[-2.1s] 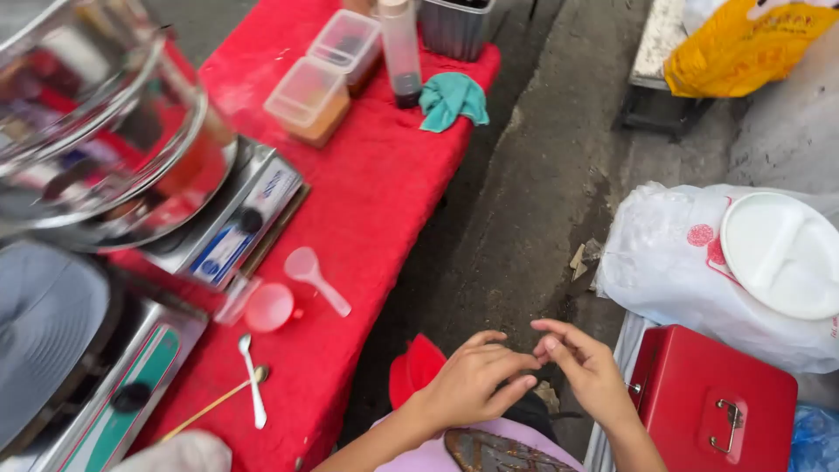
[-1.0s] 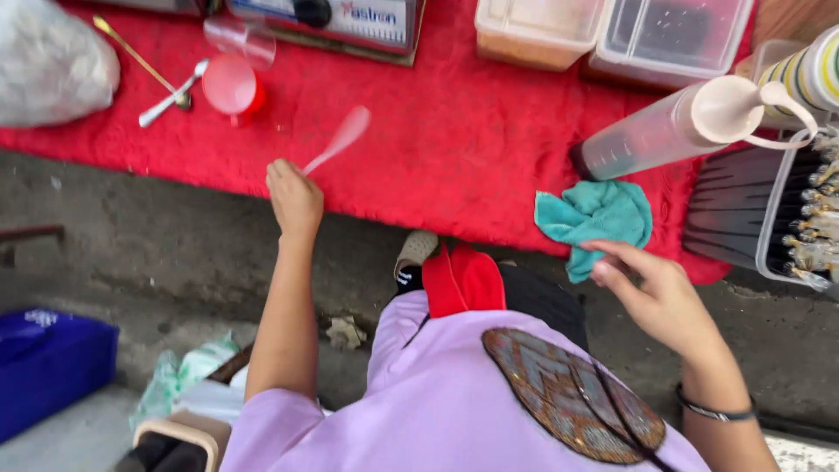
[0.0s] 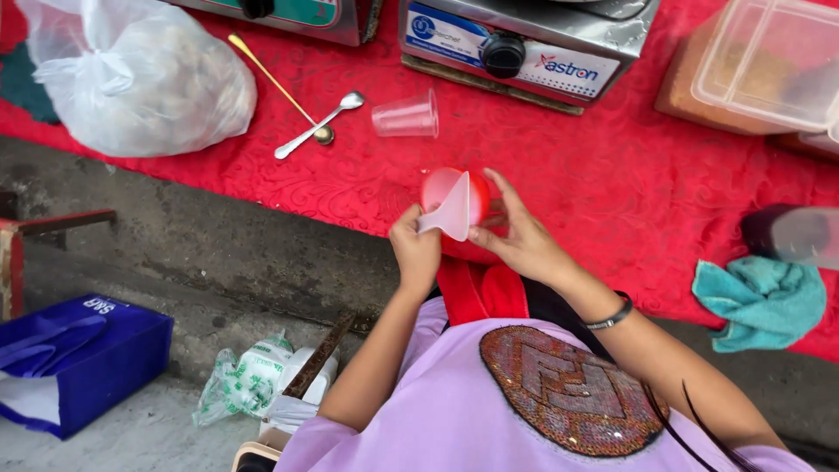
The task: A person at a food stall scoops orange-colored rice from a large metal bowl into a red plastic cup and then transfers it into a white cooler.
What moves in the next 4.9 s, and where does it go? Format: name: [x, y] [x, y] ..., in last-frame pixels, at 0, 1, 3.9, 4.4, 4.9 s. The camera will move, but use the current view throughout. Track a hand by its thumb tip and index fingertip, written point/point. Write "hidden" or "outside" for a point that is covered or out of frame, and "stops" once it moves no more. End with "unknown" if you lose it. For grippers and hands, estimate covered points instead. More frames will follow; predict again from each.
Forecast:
translucent plastic rice paddle: [447, 212] outside hidden hidden outside
red plastic cup with handle: [455, 197] outside hidden hidden outside
left hand: [434, 222]/[435, 227] outside unknown
right hand: [468, 232]/[485, 170] outside outside outside outside

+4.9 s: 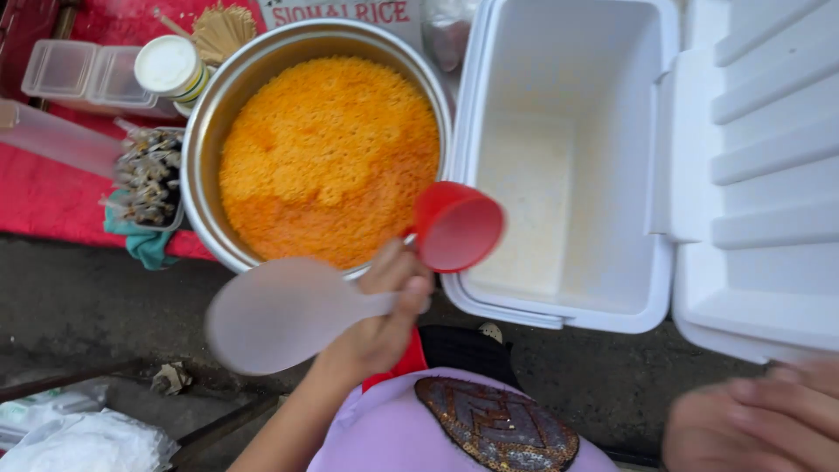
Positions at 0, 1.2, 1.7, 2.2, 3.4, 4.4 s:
translucent plastic rice paddle: [302, 312] [372, 182] [393, 125] hidden hidden [403, 106]
red plastic cup with handle: [459, 227] [104, 199] [96, 193] [169, 182] [292, 109] [264, 194]
left hand: [413, 281]/[419, 290] [71, 224]/[57, 210] [61, 223]/[56, 212] [148, 206]/[155, 188] [132, 215]/[143, 211] [169, 228]/[176, 227]
right hand: [681, 441]/[649, 387] [333, 200]/[336, 187] [346, 123]/[343, 123] unknown

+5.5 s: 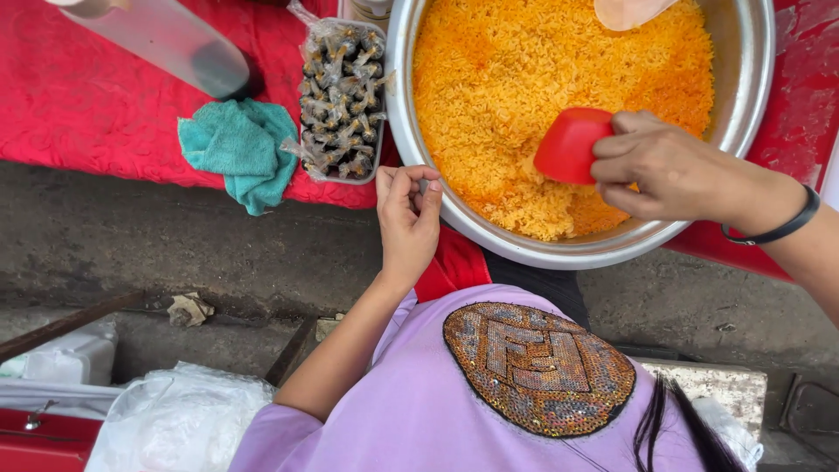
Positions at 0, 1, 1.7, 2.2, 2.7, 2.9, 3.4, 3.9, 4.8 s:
red plastic cup with handle: [574, 146] [565, 160] [710, 112] outside [645, 100] [549, 82] [492, 173] [531, 147] outside
left hand: [434, 183]/[435, 178] [431, 182]/[417, 176] [468, 171]/[452, 147] [456, 167]/[452, 156] [438, 150]/[437, 131] [432, 151]/[437, 136] [436, 150]/[441, 134] [434, 150]/[443, 135] [455, 148]/[449, 140]
right hand: [599, 178]/[630, 186] [606, 142]/[619, 157] [759, 126]/[764, 124] outside [641, 153]/[664, 165] [546, 128]/[570, 131] [510, 198]/[527, 201] [565, 134]/[580, 155] outside

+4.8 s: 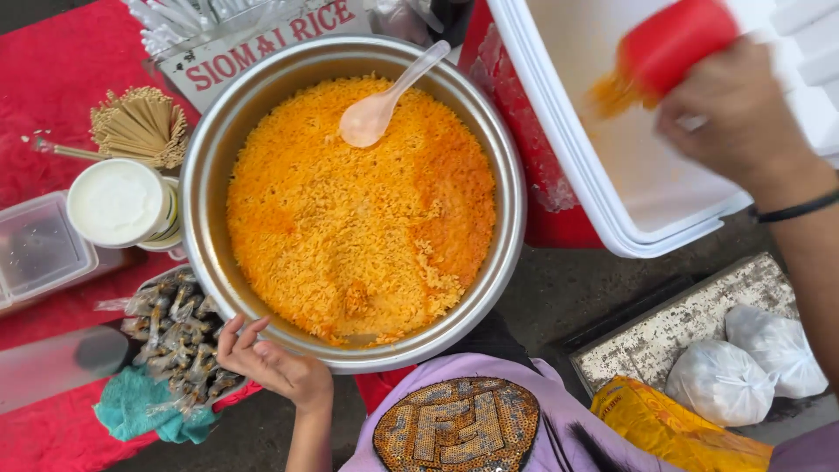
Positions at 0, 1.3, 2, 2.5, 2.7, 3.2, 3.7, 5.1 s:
red plastic cup with handle: [675, 46] [409, 288] [411, 196] [725, 35] [669, 59] [405, 158] [363, 237] [744, 49]
left hand: [257, 347]/[268, 325] [243, 360]/[260, 332] [243, 357]/[262, 321] [255, 346]/[268, 327] [254, 346]/[266, 326] [245, 354]/[258, 325] [234, 362]/[247, 330] [241, 353]/[257, 326]
right hand: [682, 86]/[698, 115] [428, 298]/[444, 298] [442, 174]/[467, 180] [743, 58]/[747, 58] [657, 108]/[677, 125] [426, 192]/[450, 193] [385, 268]/[397, 263] [738, 91]/[742, 98]

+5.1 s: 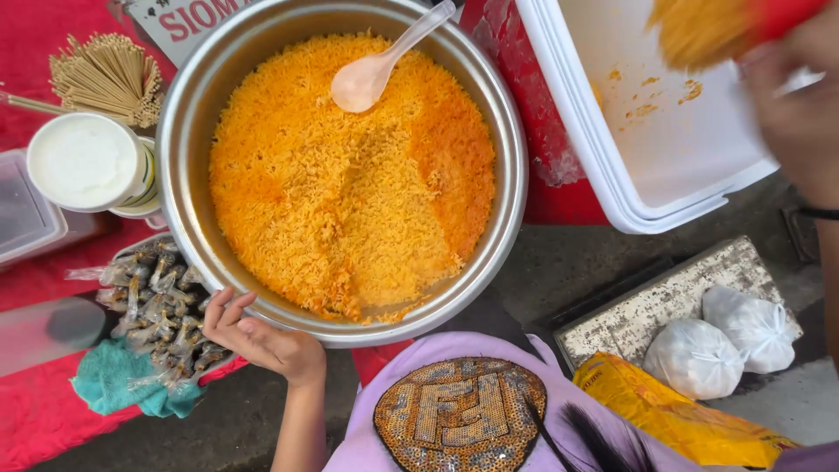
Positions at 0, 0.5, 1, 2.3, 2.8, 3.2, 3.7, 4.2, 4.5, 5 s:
red plastic cup with handle: [767, 18] [629, 23] [313, 213] outside [669, 48] [402, 158] [286, 248] [363, 259] [382, 184] [772, 11]
left hand: [243, 324]/[257, 297] [241, 325]/[252, 297] [233, 338]/[249, 304] [251, 345]/[260, 303] [247, 348]/[256, 304] [234, 371]/[241, 308] [249, 371]/[244, 309] [254, 363]/[250, 304] [243, 364]/[252, 307] [251, 353]/[254, 304]
right hand: [756, 64]/[760, 72] [613, 81]/[642, 112] [335, 239]/[352, 228] outside/[833, 15] [666, 93]/[693, 112] [434, 204]/[454, 202] [320, 269]/[331, 255] [381, 236]/[401, 240] [428, 162]/[454, 175] [731, 81]/[734, 104]

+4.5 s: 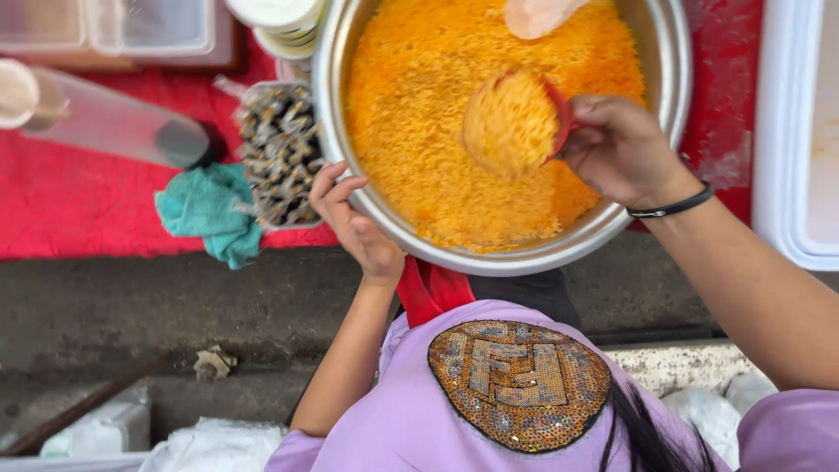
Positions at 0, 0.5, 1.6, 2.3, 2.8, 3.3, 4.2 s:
red plastic cup with handle: [524, 121] outside [544, 189] [574, 138] outside outside [510, 178]
left hand: [355, 226]/[368, 184] [371, 217]/[375, 180] [337, 237]/[355, 194] [356, 229]/[372, 187] [367, 219]/[380, 190] [363, 221]/[378, 188] [354, 236]/[369, 195]
right hand: [583, 115]/[604, 138] outside [560, 212]/[594, 205] [645, 136]/[664, 151] outside outside [521, 202]/[547, 203]

